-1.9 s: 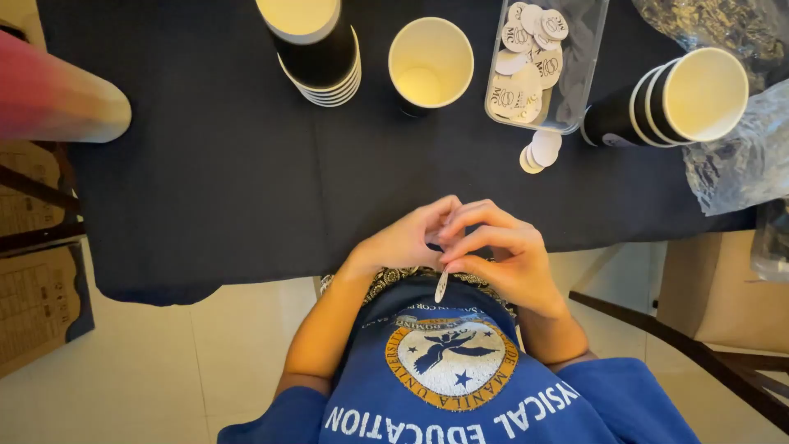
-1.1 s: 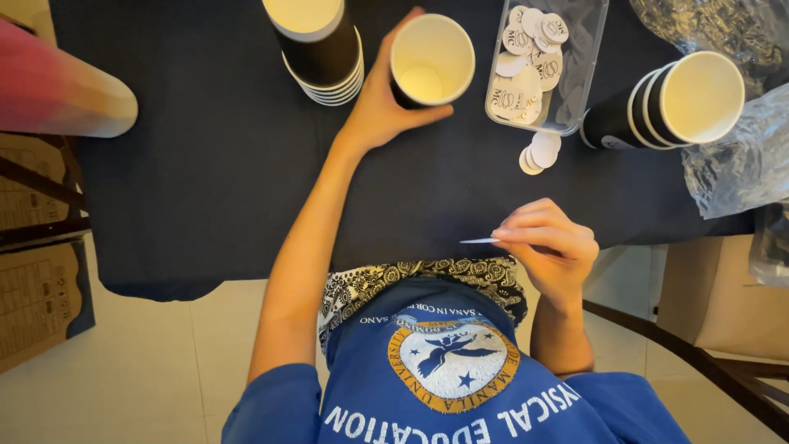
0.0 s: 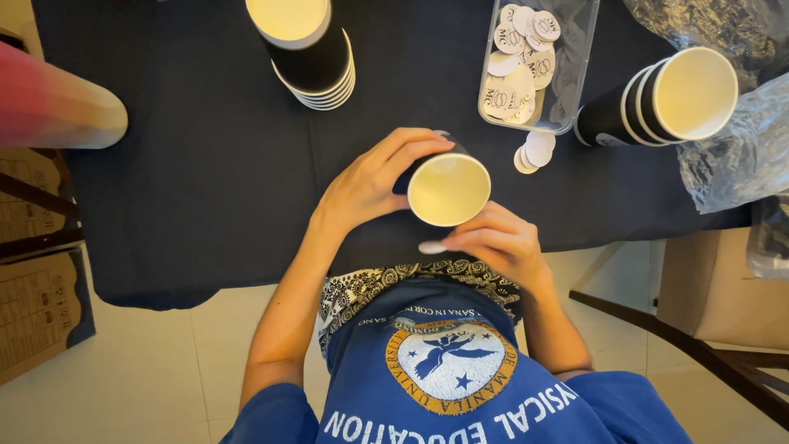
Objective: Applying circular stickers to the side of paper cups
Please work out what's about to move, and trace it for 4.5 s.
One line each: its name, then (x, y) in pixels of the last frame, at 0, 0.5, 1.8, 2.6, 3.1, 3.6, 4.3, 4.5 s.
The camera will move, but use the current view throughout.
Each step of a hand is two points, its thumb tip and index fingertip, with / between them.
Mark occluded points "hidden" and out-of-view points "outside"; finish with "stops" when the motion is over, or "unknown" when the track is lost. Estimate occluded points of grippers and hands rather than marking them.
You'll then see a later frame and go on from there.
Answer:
black paper cup: (445, 181) (446, 143) (435, 143) (434, 139) (440, 144) (438, 150) (579, 166) (784, 125)
round white logo sticker: (433, 248) (445, 189) (441, 162) (449, 159) (450, 170) (444, 175) hidden hidden
left hand: (439, 198)/(446, 145) (436, 180)/(430, 120) (427, 128)/(425, 120) (432, 139)/(422, 115) (427, 140)/(429, 116) (434, 149)/(429, 117) (436, 162)/(431, 115) (367, 127)/(340, 113)
right hand: (455, 242)/(446, 243) (456, 187)/(461, 181) (454, 159)/(456, 148) (441, 159)/(467, 149) (433, 163)/(487, 91) (447, 156)/(465, 101) (549, 184)/(624, 149) (750, 139)/outside

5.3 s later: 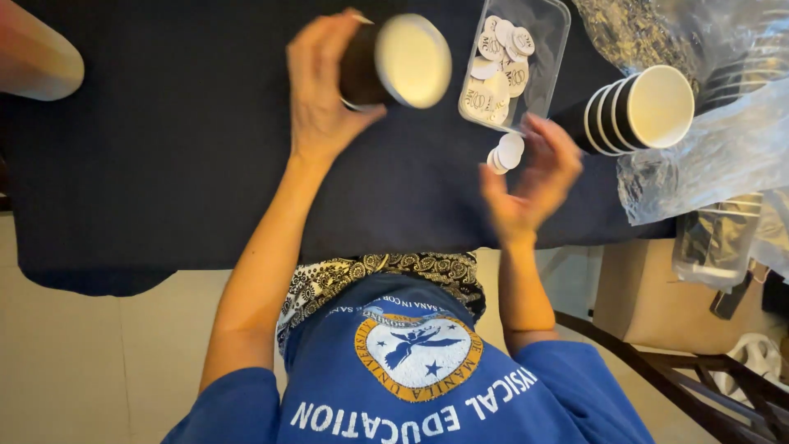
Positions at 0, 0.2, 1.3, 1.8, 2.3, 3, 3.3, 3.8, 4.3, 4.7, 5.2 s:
stack of upside-down black paper cups: (385, 63) (408, 110) (367, 76) (326, 43) stops
black paper cup: hidden (442, 127) (501, 140) (438, 162) (407, 109) (416, 80) stops
round white logo sticker: hidden hidden hidden hidden hidden hidden hidden (508, 88) (458, 180) (456, 196) (458, 196)
left hand: (381, 92)/(347, 25) (421, 128)/(417, 75) (386, 107)/(343, 39) (423, 231)/(390, 103) (414, 151)/(383, 82) (401, 129)/(373, 62) (389, 144)/(362, 89) (392, 146)/(373, 117) (448, 196)/(432, 154) (447, 201)/(447, 191) (461, 207)/(465, 194)
right hand: (495, 164)/(545, 129) (428, 169)/(506, 87) (496, 193)/(546, 113) (479, 155)/(433, 145) (511, 132)/(506, 125) (467, 102)/(487, 92) (483, 93)/(482, 74) (498, 98)/(523, 49) (452, 192)/(454, 199) (460, 206)/(465, 200) (458, 212)/(457, 205)

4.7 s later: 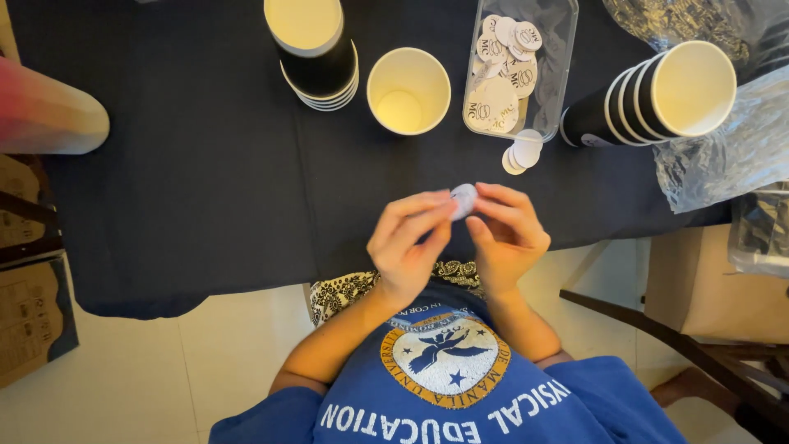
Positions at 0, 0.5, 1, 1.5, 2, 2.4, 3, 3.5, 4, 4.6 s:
round white logo sticker: (462, 201) (464, 202) (466, 206) (457, 202) (445, 192) (442, 184) (446, 208) (447, 214) (449, 214) (438, 191)
left hand: (453, 208)/(450, 199) (466, 215)/(467, 203) (467, 227)/(464, 213) (449, 224)/(448, 216) (443, 211)/(435, 199) (439, 202)/(431, 184) (444, 212)/(439, 202) (446, 216)/(441, 209) (447, 215)/(443, 208) (443, 203)/(442, 201)
right hand: (468, 211)/(474, 203) (467, 217)/(467, 209) (466, 221)/(470, 210) (448, 234)/(463, 217) (435, 214)/(445, 213) (441, 207)/(441, 205) (445, 216)/(444, 201) (447, 224)/(443, 207) (447, 226)/(441, 205) (449, 199)/(457, 202)

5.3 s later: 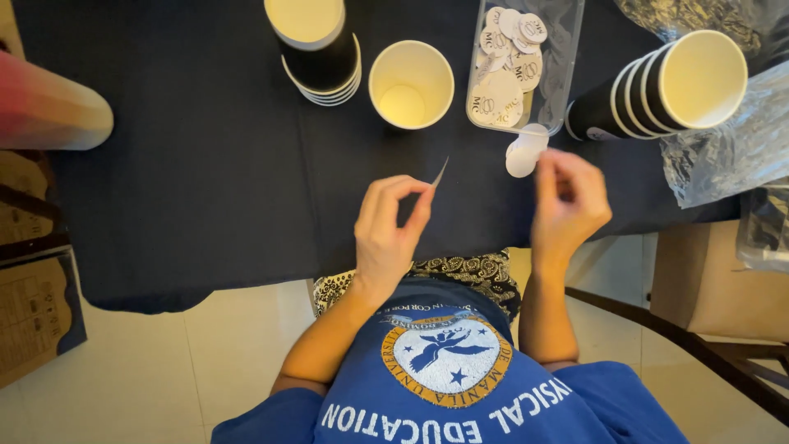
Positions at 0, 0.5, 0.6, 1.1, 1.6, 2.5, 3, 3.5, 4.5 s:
black paper cup: (411, 85) (411, 85) (411, 85) (411, 85) (411, 85) (411, 85) (405, 90) (407, 89) (407, 111)
round white logo sticker: (440, 173) (450, 181) (451, 184) (452, 178) (459, 189) (448, 178) (455, 190) (450, 190) (457, 196)
left hand: (430, 189)/(425, 188) (455, 193)/(446, 165) (456, 192)/(448, 165) (437, 192)/(417, 163) (442, 197)/(438, 194) (404, 161)/(377, 132) (430, 133)/(360, 65) (434, 127)/(372, 63) (438, 144)/(381, 76)
right hand: (536, 155)/(541, 158) (456, 194)/(464, 184) (461, 190)/(466, 184) (465, 191)/(470, 181) (467, 187)/(476, 182) (466, 177)/(470, 177) (468, 188)/(479, 178) (466, 193)/(471, 192) (470, 194)/(478, 191)

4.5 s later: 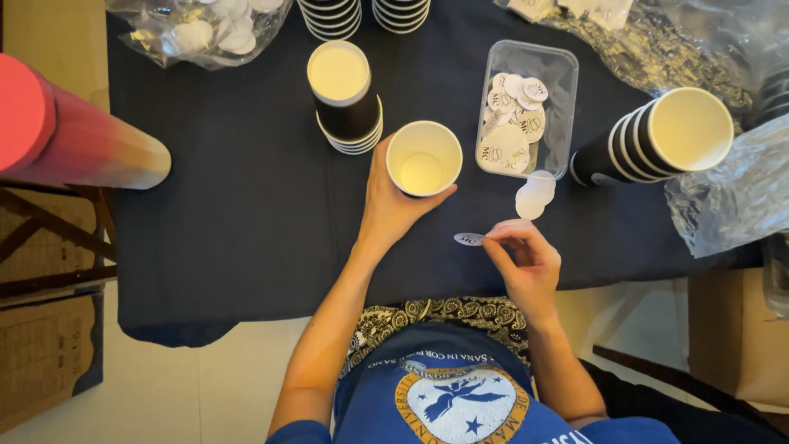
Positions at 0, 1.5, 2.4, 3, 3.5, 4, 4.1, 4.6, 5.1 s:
black paper cup: (423, 162) (424, 162) (440, 177) (431, 178) (435, 175) (434, 179) (435, 179) (437, 179) (442, 189)
round white logo sticker: (470, 239) (463, 229) (460, 246) (445, 242) (440, 204) (441, 193) (441, 192) (450, 193) (451, 206)
left hand: (451, 191)/(401, 133) (451, 195)/(407, 139) (440, 186)/(442, 163) (455, 214)/(419, 139) (425, 163)/(424, 149) (426, 158)/(426, 152) (425, 159)/(426, 152) (425, 167)/(415, 154) (430, 174)/(427, 153)
right hand: (482, 237)/(490, 234) (475, 234)/(482, 232) (471, 254)/(475, 253) (461, 241)/(462, 241) (458, 200)/(459, 196) (455, 187)/(459, 181) (454, 187)/(458, 180) (446, 186)/(480, 155) (435, 211)/(465, 141)

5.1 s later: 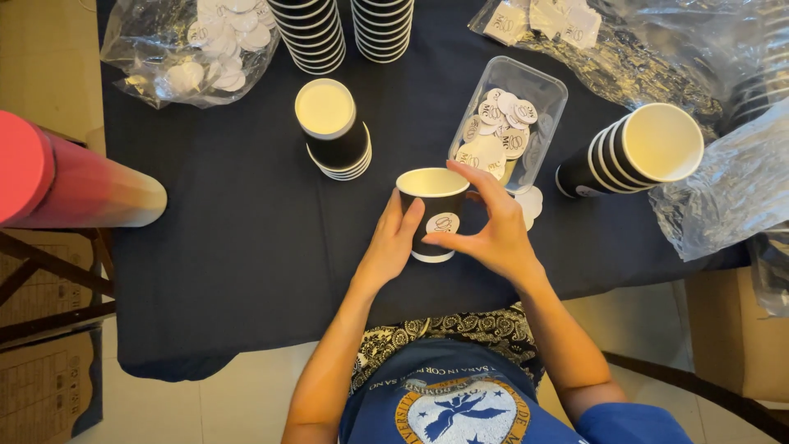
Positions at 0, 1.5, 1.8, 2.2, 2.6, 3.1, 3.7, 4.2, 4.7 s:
stack of upside-down black paper cups: (333, 136) (347, 143) (405, 214) (393, 226) (333, 142) stops
black paper cup: (433, 210) (672, 137) stops
black paper cup: hidden hidden (435, 217) (438, 223) (464, 205) (402, 203) (401, 175) stops
round white logo sticker: hidden hidden hidden hidden hidden hidden hidden (483, 175) (448, 256)
left hand: (420, 197)/(416, 175) (376, 165)/(323, 130) (420, 234)/(384, 184) (423, 265)/(405, 195) (372, 173)/(319, 133) (436, 247)/(380, 174) (420, 208)/(367, 148) (419, 240)/(407, 216) (442, 244)/(444, 243)
right hand: (427, 233)/(451, 163) (623, 178)/(693, 177) (390, 238)/(451, 171) (403, 246)/(439, 190) (472, 228)/(496, 153) (453, 200)/(426, 193) (468, 173)/(477, 148) (476, 178)/(475, 173) (454, 255)/(459, 250)

